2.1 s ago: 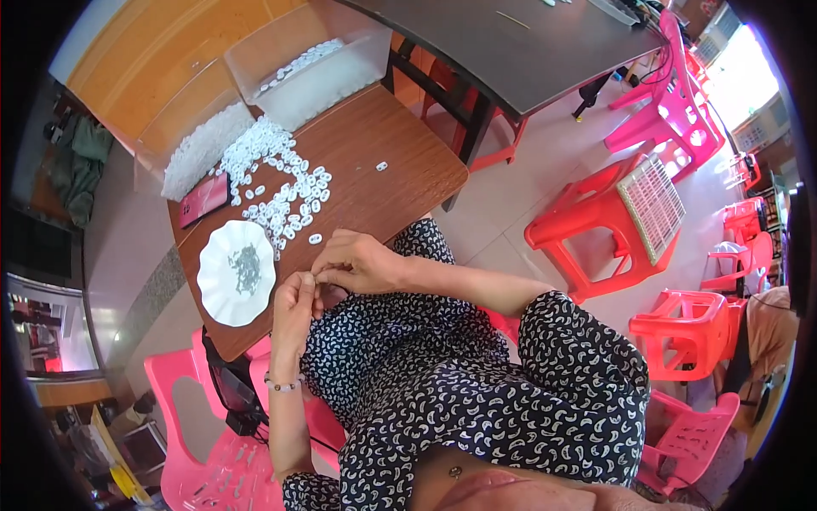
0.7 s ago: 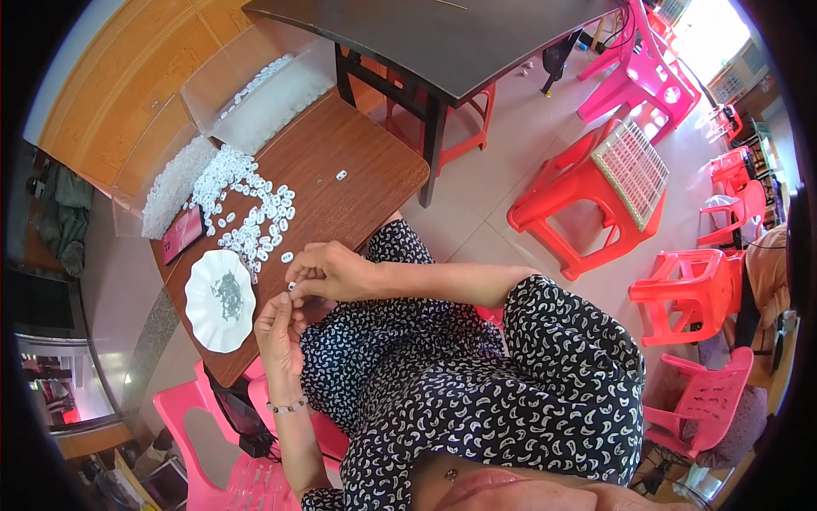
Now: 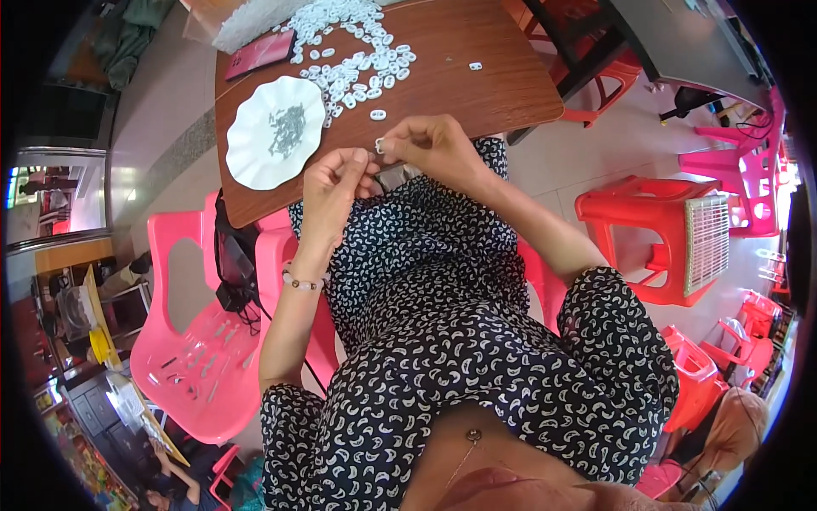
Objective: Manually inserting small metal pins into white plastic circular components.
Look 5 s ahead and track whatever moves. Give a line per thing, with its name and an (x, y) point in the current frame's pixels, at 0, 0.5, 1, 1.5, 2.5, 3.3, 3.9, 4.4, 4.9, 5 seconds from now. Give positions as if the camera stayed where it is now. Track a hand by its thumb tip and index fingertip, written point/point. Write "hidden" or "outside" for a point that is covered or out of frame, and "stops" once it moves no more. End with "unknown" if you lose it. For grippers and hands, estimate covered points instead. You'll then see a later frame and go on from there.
white oval plastic shell: (378, 115) (378, 115) (378, 115) (378, 115) (378, 115) hidden hidden (376, 135) stops
small white plastic insert: (379, 146) (381, 151) (379, 155) (383, 157) (407, 117) stops
thin metal pin: hidden (372, 155) (373, 160) (381, 146) (397, 119) (406, 119) stops
left hand: (363, 151)/(373, 158) (365, 153)/(373, 160) (370, 155)/(376, 162) (375, 155)/(380, 163) (391, 125)/(378, 110) (377, 126)/(374, 121) (391, 134)/(387, 129) (380, 137)/(377, 129) (375, 140)/(371, 132) (373, 142)/(369, 134)
right hand: (386, 146)/(386, 149) (386, 150)/(391, 157) (386, 154)/(392, 160) (386, 157)/(392, 163) (415, 117)/(417, 126) stops

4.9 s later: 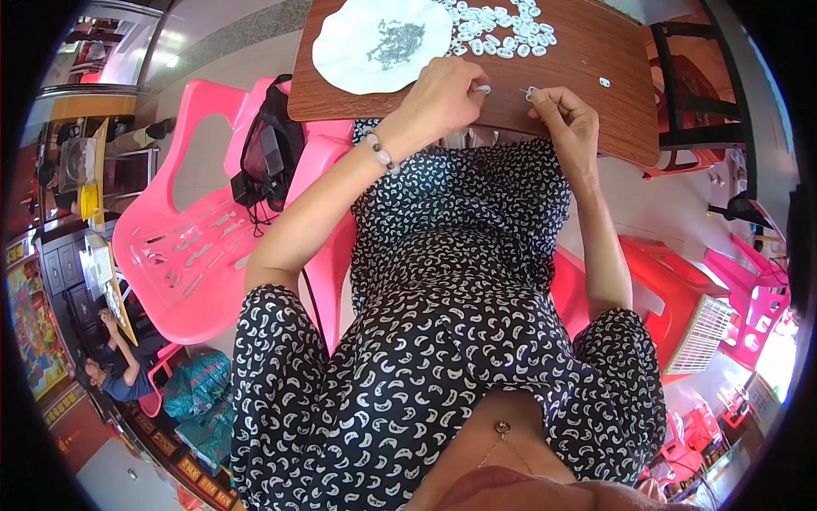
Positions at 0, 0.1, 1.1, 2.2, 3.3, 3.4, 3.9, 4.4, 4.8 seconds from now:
white oval plastic shell: (483, 88) (481, 88) (482, 86) (497, 85) (511, 100) (512, 100) stops
left hand: (485, 92)/(482, 83) (482, 93)/(480, 84) (481, 92)/(478, 85) (479, 87)/(479, 80) (504, 97)/(503, 98) (503, 97)/(502, 98) (491, 94)/(497, 94) stops
right hand: (535, 94)/(532, 101) (535, 94)/(531, 101) (532, 98)/(529, 103) (525, 98)/(523, 103) (536, 102)/(529, 110) (535, 103)/(528, 111) (531, 106)/(529, 121) stops

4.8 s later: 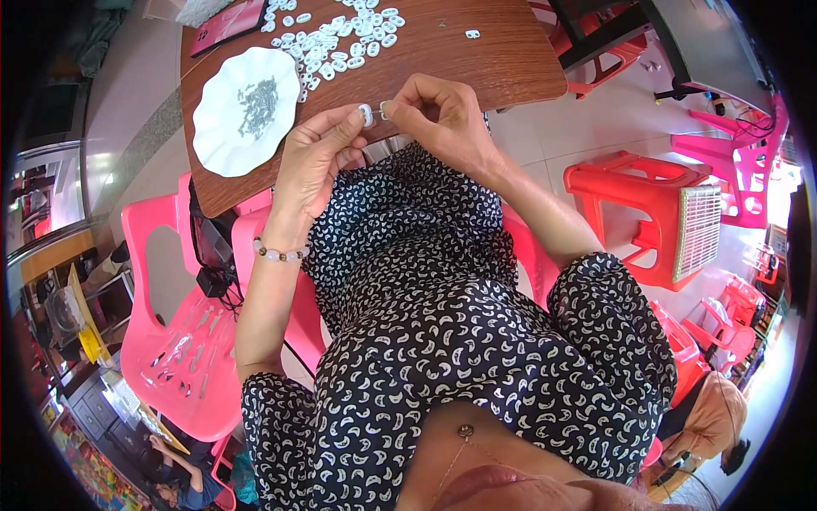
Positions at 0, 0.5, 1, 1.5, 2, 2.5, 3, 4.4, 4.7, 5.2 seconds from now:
white oval plastic shell: (366, 115) (366, 116) (367, 116) (368, 116) (376, 123) (378, 126) (380, 124) (396, 135) (377, 121) (372, 130)
small white plastic insert: (384, 110) (384, 111) (384, 112) (384, 119) (385, 126) (387, 130) (387, 129) hidden hidden hidden
left hand: (354, 115)/(362, 110) (355, 115)/(363, 110) (357, 116)/(362, 109) (355, 118)/(367, 112) (357, 122)/(374, 123) (355, 126)/(377, 133) (355, 127)/(378, 136) (377, 140)/(395, 141) (362, 122)/(386, 124) (360, 131)/(378, 130)
right hand: (389, 110)/(402, 118) (388, 110)/(402, 116) (386, 112)/(400, 118) (377, 123)/(390, 128) (380, 136)/(369, 98) (388, 147)/(353, 110) (386, 140)/(362, 117) (388, 149)/(364, 128) (389, 128)/(353, 102) (376, 138)/(349, 112)

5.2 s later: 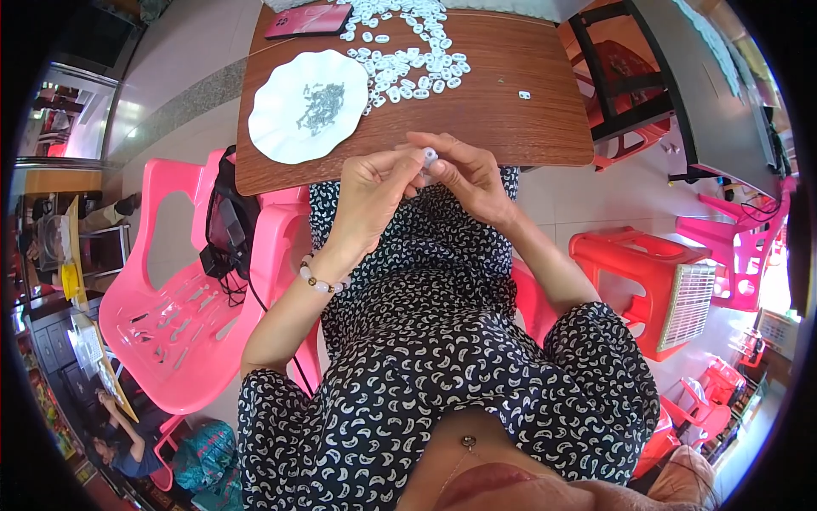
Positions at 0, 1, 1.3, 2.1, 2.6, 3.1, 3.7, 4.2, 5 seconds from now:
white oval plastic shell: (429, 158) (421, 157) (419, 162) (436, 145) (442, 134) outside hidden hidden hidden
left hand: (420, 156)/(434, 160) (405, 156)/(420, 159) (402, 161)/(417, 164) (423, 139)/(427, 154) (414, 138)/(413, 148) (412, 140)/(408, 151) (415, 143)/(412, 150) stops
right hand: (431, 166)/(412, 136) (423, 170)/(409, 140) (422, 175)/(407, 145) (437, 154)/(427, 135) (442, 137)/(435, 120) outside outside (424, 18)/(406, 3) (427, 52)/(407, 41)

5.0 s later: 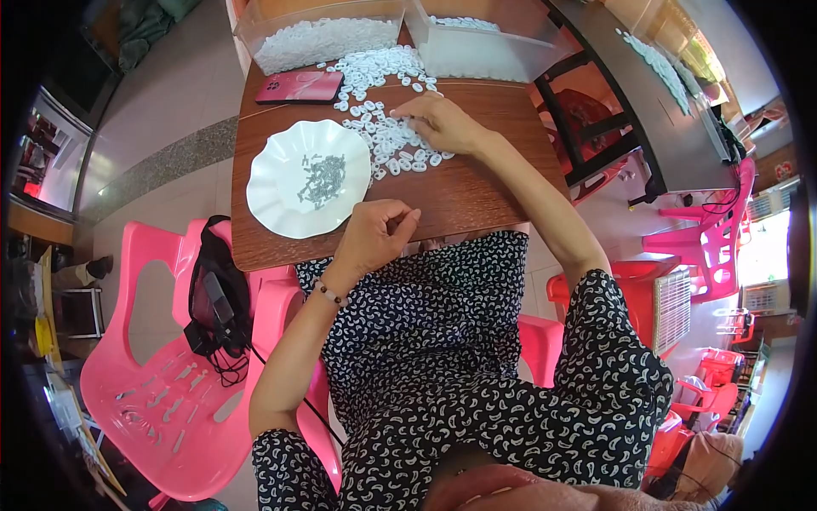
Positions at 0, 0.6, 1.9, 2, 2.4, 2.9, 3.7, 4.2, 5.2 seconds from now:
left hand: (417, 217)/(411, 220) (415, 215)/(408, 221) (408, 207)/(405, 202) (407, 199)/(404, 193) (406, 196)/(401, 193) (407, 198)/(402, 196) (341, 167)/(339, 157) (300, 158)/(295, 161) (292, 150)/(298, 156)
right hand: (416, 122)/(397, 112) (428, 151)/(418, 147) (431, 167)/(428, 154) (427, 167)/(426, 153) (439, 157)/(435, 145) (429, 174)/(430, 170) (443, 154)/(442, 138) (440, 154)/(439, 140) (436, 155)/(435, 150)

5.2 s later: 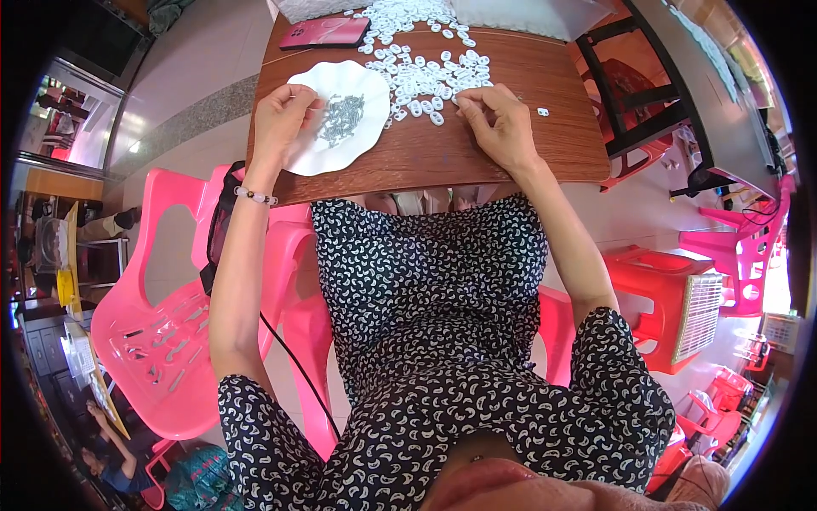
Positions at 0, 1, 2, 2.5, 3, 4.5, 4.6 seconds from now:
small white plastic insert: (457, 100) hidden hidden hidden hidden (453, 135) (456, 136)
thin metal pin: hidden (330, 95) (325, 109) (381, 120) hidden (441, 149) (443, 148)
left hand: (311, 93)/(317, 99) (316, 91)/(326, 93) (314, 104)/(324, 113) (373, 119)/(381, 129) (391, 138)/(400, 148) (430, 145)/(434, 148) (432, 146)/(436, 148)
right hand: (464, 103)/(463, 97) (416, 96)/(409, 88) (343, 97)/(341, 88) (397, 126)/(388, 112) (420, 147)/(416, 140) (465, 136)/(461, 144) (464, 136)/(463, 146)

